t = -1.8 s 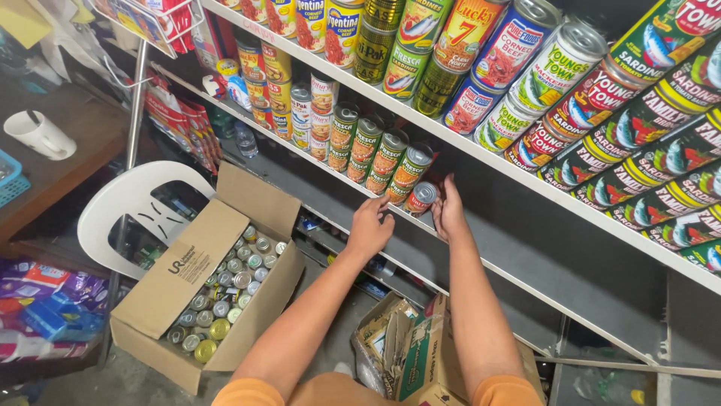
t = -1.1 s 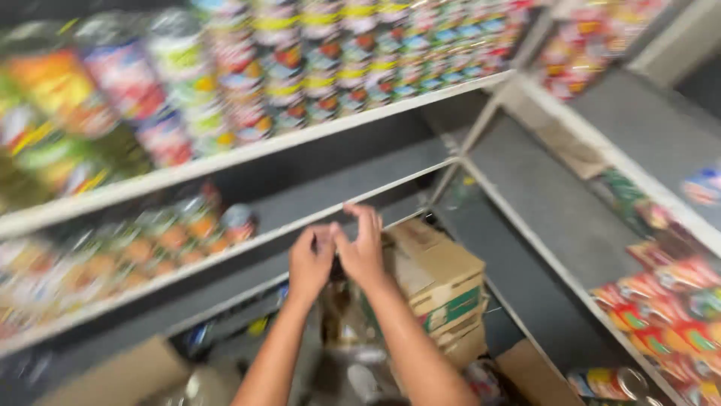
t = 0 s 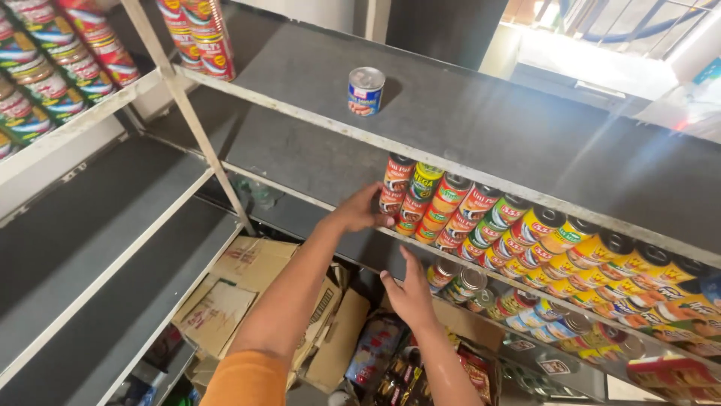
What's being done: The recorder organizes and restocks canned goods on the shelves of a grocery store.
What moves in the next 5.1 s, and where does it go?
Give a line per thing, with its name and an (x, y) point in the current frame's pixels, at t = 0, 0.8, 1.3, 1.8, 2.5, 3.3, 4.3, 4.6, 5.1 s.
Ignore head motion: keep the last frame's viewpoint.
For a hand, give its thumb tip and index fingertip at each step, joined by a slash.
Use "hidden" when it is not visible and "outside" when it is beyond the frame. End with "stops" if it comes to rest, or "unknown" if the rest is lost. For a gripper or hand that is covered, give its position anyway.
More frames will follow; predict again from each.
red Uni-Pak squid can: (399, 169) (391, 171) (366, 198) (165, 272) outside outside outside hidden hidden
red Uni-Pak squid can: (393, 192) (387, 194) (360, 219) (188, 299) outside outside outside outside outside
red Uni-Pak squid can: (389, 210) (384, 213) (309, 255) (213, 309) outside outside outside outside outside
left hand: (393, 223)/(392, 188) (390, 216)/(392, 193) (352, 231)/(361, 207) (199, 331)/(185, 303) outside outside outside outside outside
right hand: (385, 271)/(404, 245) (381, 241)/(396, 208) (342, 207)/(373, 184) (155, 295)/(175, 258) outside outside outside outside outside

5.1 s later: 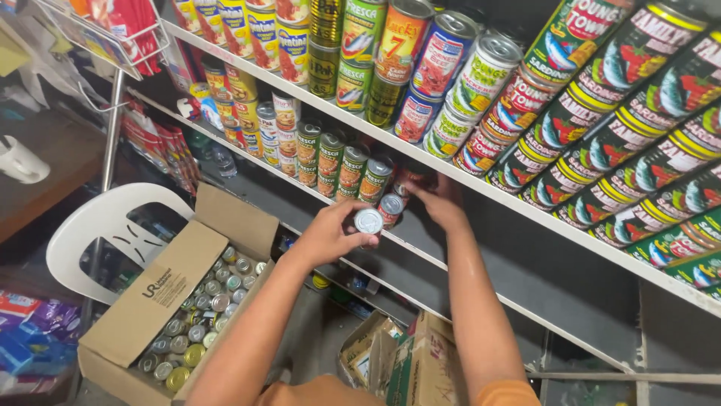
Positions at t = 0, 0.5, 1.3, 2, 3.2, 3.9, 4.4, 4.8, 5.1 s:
red Uni-Pak squid can: (367, 223) (363, 223) (366, 214) (364, 215) (397, 193) (393, 193) stops
left hand: (376, 242)/(370, 209) (368, 240)/(365, 211) (373, 231)/(367, 198) (370, 232)/(365, 201) (355, 203)/(349, 192) (365, 215)/(372, 202) (367, 222)/(373, 202) (363, 229)/(369, 207) (363, 230)/(371, 204)
right hand: (407, 183)/(420, 161) (405, 188)/(428, 161) (404, 187)/(420, 162) (403, 186)/(422, 163) (386, 208)/(406, 194) (380, 212)/(399, 200) (376, 211)/(399, 199) stops

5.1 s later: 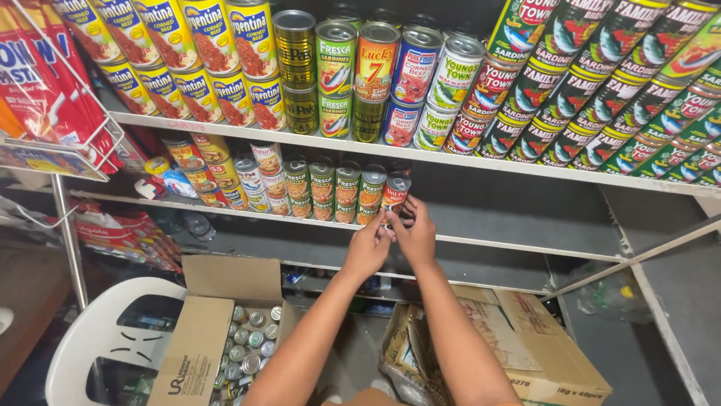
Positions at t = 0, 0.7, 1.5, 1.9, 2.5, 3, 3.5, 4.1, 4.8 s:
left hand: (387, 232)/(383, 208) (382, 246)/(381, 228) (600, 384)/(611, 372) outside outside outside outside outside outside
right hand: (390, 212)/(406, 193) (398, 237)/(413, 224) (649, 399)/(699, 403) outside outside outside outside outside outside

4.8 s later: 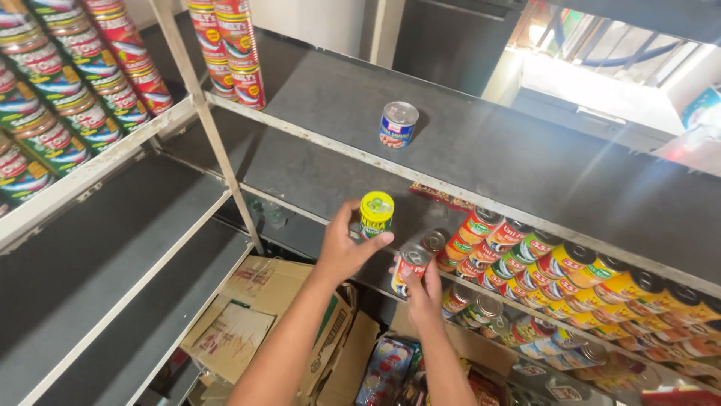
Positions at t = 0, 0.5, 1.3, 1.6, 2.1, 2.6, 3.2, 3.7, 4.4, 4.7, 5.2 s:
green and yellow Mega sardines can: (376, 215) (453, 142) (453, 150) stops
red Uni-Pak squid can: (411, 271) (505, 145) (511, 185) (485, 260) (423, 300) (442, 301) (444, 314) (454, 308) (471, 329) (464, 321) (452, 318)
small orange can with green logo: (431, 245) (431, 245) (433, 243) (414, 242) (426, 241) (425, 244) (400, 227) stops
stack of small orange cans: (467, 238) (467, 238) (467, 238) (467, 238) (467, 238) (467, 238) (467, 238) (467, 238) (470, 239) (462, 237) (444, 228)
left hand: (388, 233)/(372, 204) (462, 168)/(442, 136) (438, 261)/(434, 234) (422, 253)/(417, 230) (434, 256)/(430, 232) (430, 263)/(418, 222) (406, 241)/(403, 215) (441, 262)/(434, 230) (467, 266)/(465, 242) (462, 263)/(461, 240) (447, 252)/(442, 231)
right hand: (407, 266)/(410, 249) (509, 133)/(513, 139) (514, 174)/(523, 159) (489, 260)/(492, 234) (433, 291)/(431, 282) (475, 295)/(449, 285) (467, 308)/(451, 298) (479, 302)/(463, 291) (498, 324)/(480, 313) (488, 316)/(475, 308) (474, 310)/(465, 300)

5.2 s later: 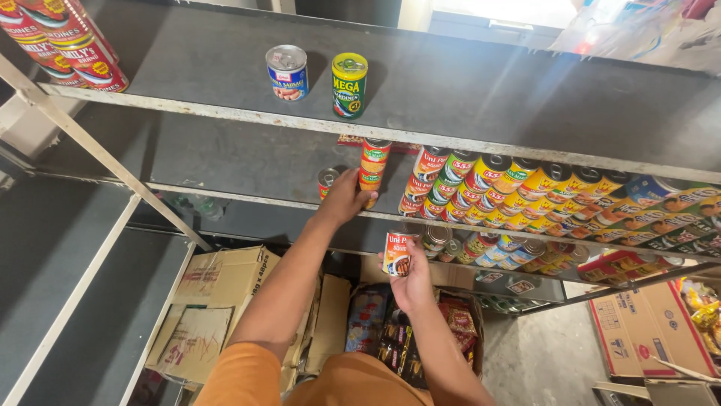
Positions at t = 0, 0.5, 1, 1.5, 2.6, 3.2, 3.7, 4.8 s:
red Uni-Pak squid can: (399, 255) (395, 253) (414, 261) (448, 276) (450, 253) (368, 265) outside outside
red Uni-Pak squid can: (430, 162) (430, 162) (430, 162) (429, 165) (419, 175) (315, 248) outside outside
red Uni-Pak squid can: (418, 186) (418, 186) (418, 186) (418, 187) (408, 199) (326, 268) outside outside
red Uni-Pak squid can: (410, 204) (410, 204) (410, 204) hidden hidden (338, 289) outside outside
left hand: (376, 194)/(368, 175) (375, 196)/(361, 166) (415, 205)/(401, 177) (434, 187)/(419, 158) (431, 197)/(410, 166) (330, 288)/(311, 252) outside outside
right hand: (413, 242)/(403, 235) (408, 243)/(399, 235) (432, 251)/(417, 244) (467, 267)/(456, 260) (471, 239)/(452, 233) (379, 246)/(358, 244) (189, 386)/(169, 404) outside

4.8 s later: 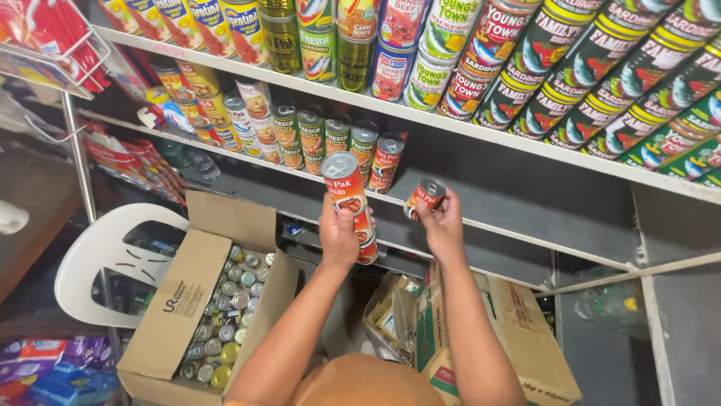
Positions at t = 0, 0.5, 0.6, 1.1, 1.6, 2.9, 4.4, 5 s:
red Uni-Pak squid can: (425, 198) (409, 182) stops
red Uni-Pak squid can: (342, 177) (341, 167) (342, 165) (348, 166) (338, 183) (341, 186) (407, 199) (459, 216)
red Uni-Pak squid can: (354, 211) (353, 201) (354, 199) (360, 208) (347, 222) (350, 223) (390, 231) (436, 243)
red Uni-Pak squid can: (365, 246) (366, 234) (368, 233) (398, 225) (415, 162) stops
left hand: (345, 209)/(353, 193) (346, 202)/(349, 184) (348, 203)/(352, 184) (348, 207)/(356, 180) (337, 219)/(345, 197) (342, 221)/(346, 198) (394, 223)/(392, 206) (448, 259)/(430, 223)
right hand: (420, 202)/(433, 185) (403, 192)/(413, 170) (403, 196)/(422, 171) (384, 240)/(398, 210) (406, 177)/(419, 150) (411, 177)/(418, 157) (409, 217)/(414, 185) (454, 235)/(455, 212)

